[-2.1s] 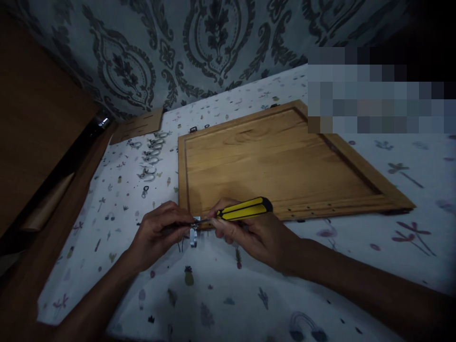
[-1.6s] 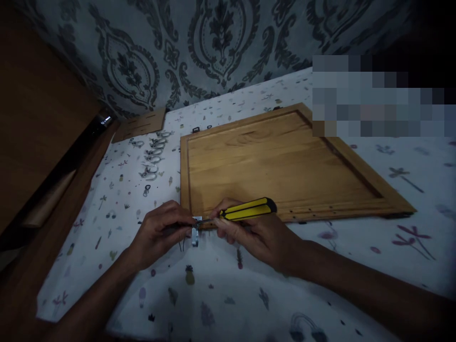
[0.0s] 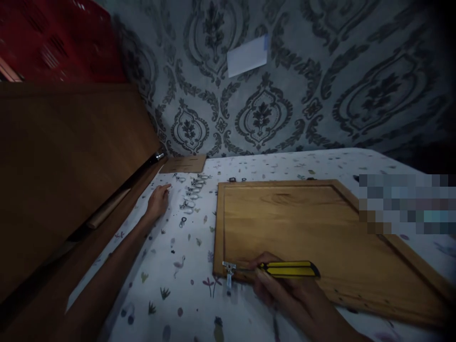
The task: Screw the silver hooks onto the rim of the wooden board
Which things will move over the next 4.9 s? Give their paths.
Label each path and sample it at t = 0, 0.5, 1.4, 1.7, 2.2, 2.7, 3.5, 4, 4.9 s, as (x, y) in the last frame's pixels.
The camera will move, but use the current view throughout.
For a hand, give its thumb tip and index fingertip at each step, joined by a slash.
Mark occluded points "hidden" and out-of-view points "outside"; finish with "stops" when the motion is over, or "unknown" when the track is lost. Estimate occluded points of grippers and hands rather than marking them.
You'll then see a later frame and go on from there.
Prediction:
silver hook: (229, 274) (229, 274) (229, 274) (229, 274) (233, 279) (233, 279) (233, 278) (233, 279) (241, 276)
left hand: (173, 189)/(171, 186) (171, 188)/(168, 184) (189, 211)/(187, 209) (228, 258)/(229, 261) (234, 265)/(236, 265) (234, 268)/(240, 267) (222, 266)/(225, 269) (229, 299)/(227, 295) (213, 273)/(210, 277)
right hand: (257, 268)/(259, 291) (258, 268)/(254, 289) (260, 269)/(253, 279) (261, 269)/(256, 282) (261, 270)/(253, 277) (260, 270)/(252, 277) (261, 271)/(255, 280) stops

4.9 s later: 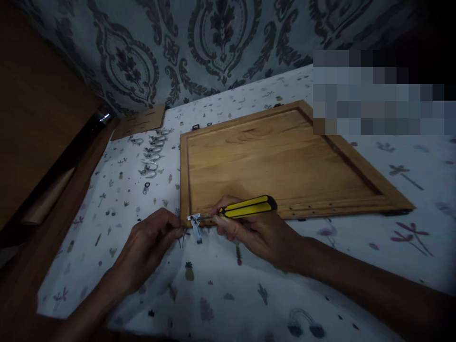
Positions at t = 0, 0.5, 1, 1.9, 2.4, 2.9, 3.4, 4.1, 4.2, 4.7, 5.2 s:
left hand: (178, 228)/(176, 233) (187, 218)/(192, 220) (188, 216)/(192, 217) (186, 219)/(195, 214) (186, 218)/(195, 214) (189, 220)/(194, 218) (188, 216)/(192, 216) (193, 218)/(199, 215) (193, 218)/(200, 214) (186, 217)/(192, 214) (188, 215)/(194, 216)

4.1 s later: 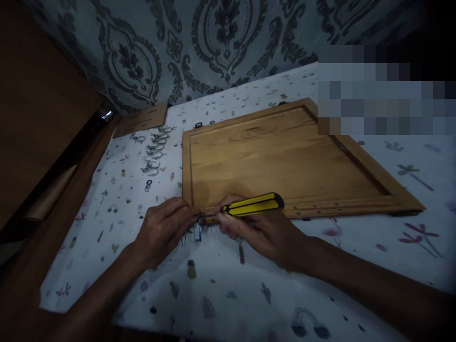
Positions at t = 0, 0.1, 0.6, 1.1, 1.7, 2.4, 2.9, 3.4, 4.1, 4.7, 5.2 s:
left hand: (196, 216)/(202, 213) (196, 216)/(203, 212) (189, 215)/(195, 213) (191, 213)/(197, 215) (189, 210)/(190, 214) (192, 216)/(193, 221) (192, 217)/(198, 220) (192, 220)/(197, 222) (195, 220)/(198, 221) (193, 222)/(201, 222) (195, 221)/(202, 222)
right hand: (220, 214)/(222, 228) (220, 216)/(220, 227) (219, 214)/(217, 225) stops

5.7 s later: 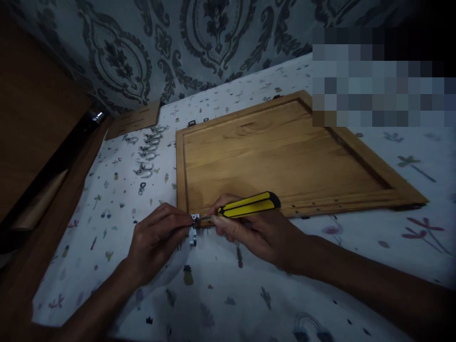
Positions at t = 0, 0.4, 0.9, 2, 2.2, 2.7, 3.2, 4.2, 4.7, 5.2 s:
yellow and black screwdriver: (244, 205) (243, 205) (243, 205) (243, 206) (244, 206) (244, 206) (244, 207) (246, 199) (235, 199) (227, 203)
left hand: (190, 226)/(198, 224) (178, 217)/(192, 215) (177, 219)/(197, 216) (194, 246)/(190, 214) (193, 246)/(191, 217) (192, 247)/(191, 218) (192, 246)/(191, 219) (190, 244)/(190, 221) stops
right hand: (212, 217)/(210, 225) (211, 217)/(211, 225) (212, 216)/(210, 226) (211, 214)/(220, 234) (213, 214)/(217, 232) (210, 215)/(208, 223) (211, 215)/(208, 223) (204, 210)/(208, 226) (198, 212)/(199, 226) (189, 217)/(199, 231)

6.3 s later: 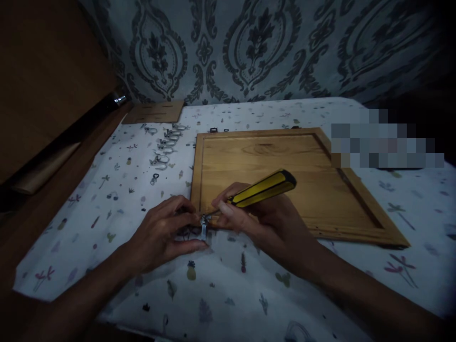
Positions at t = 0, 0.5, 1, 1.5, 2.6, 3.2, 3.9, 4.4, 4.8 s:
yellow and black screwdriver: (256, 193) (250, 193) (250, 194) (248, 195) (221, 185) (228, 182) (227, 181) (231, 179) (228, 182)
right hand: (213, 203)/(222, 221) (227, 198)/(222, 193) (226, 198)/(228, 201) (228, 200)/(225, 205) (198, 204)/(211, 195) (205, 193)/(218, 191) (208, 189)/(217, 192) (210, 188)/(222, 188) (208, 192)/(218, 191)

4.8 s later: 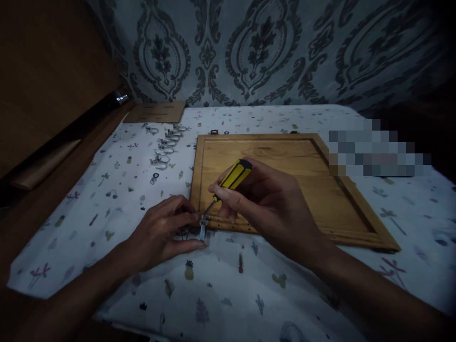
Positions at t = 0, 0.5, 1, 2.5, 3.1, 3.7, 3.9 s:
yellow and black screwdriver: (229, 182) (227, 184) (220, 182) (226, 180) (224, 184) (219, 182) (218, 185)
right hand: (210, 192)/(219, 191) (207, 191)/(215, 190) (201, 195)/(217, 197) (206, 192)/(224, 191) (203, 198)/(219, 192) (205, 200)/(215, 192) (204, 200)/(215, 202)

